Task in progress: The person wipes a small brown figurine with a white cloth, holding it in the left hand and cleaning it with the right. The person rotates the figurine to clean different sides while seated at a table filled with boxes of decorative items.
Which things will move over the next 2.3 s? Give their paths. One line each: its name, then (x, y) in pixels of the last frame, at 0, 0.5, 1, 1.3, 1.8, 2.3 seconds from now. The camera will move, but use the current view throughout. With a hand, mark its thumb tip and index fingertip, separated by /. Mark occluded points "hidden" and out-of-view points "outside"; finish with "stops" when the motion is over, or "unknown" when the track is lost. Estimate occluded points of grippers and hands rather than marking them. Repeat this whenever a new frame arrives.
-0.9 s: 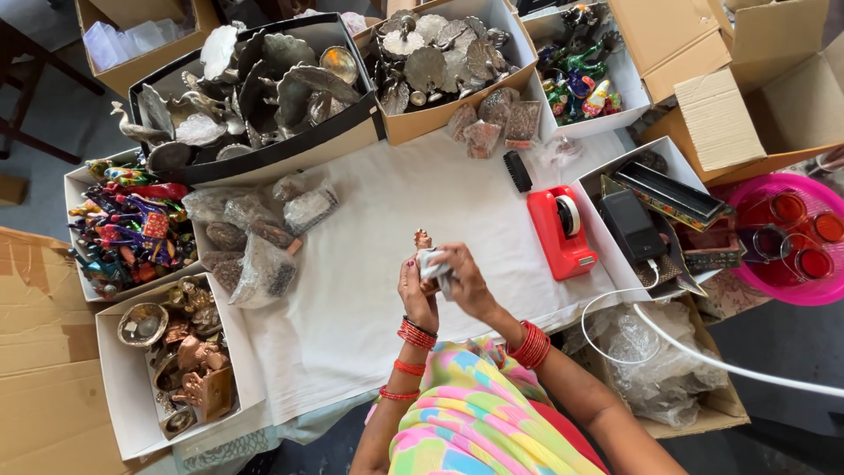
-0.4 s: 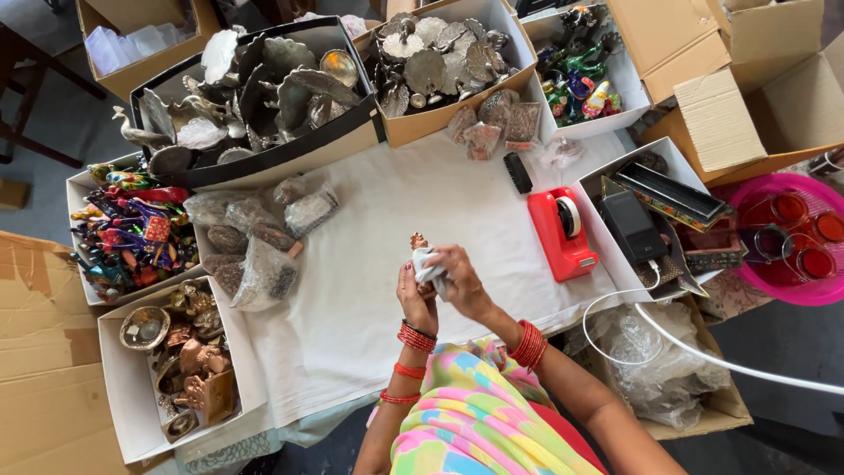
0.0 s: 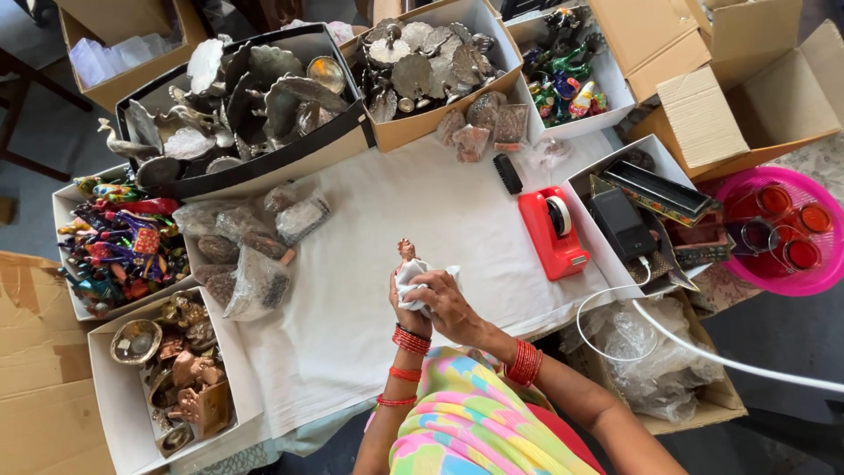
white cloth: (419, 284) (451, 245) (438, 308) (486, 257) (445, 273) (498, 210)
left hand: (401, 272)/(411, 263) (406, 265)/(429, 255) (388, 260)/(414, 257) (393, 260)/(414, 253) (395, 268)/(404, 262) (386, 252)/(396, 246)
right hand: (427, 304)/(411, 295) (457, 244)/(461, 226) (451, 315)/(442, 300) (492, 256)/(493, 243) (454, 282)/(439, 275) (508, 315)/(501, 299)

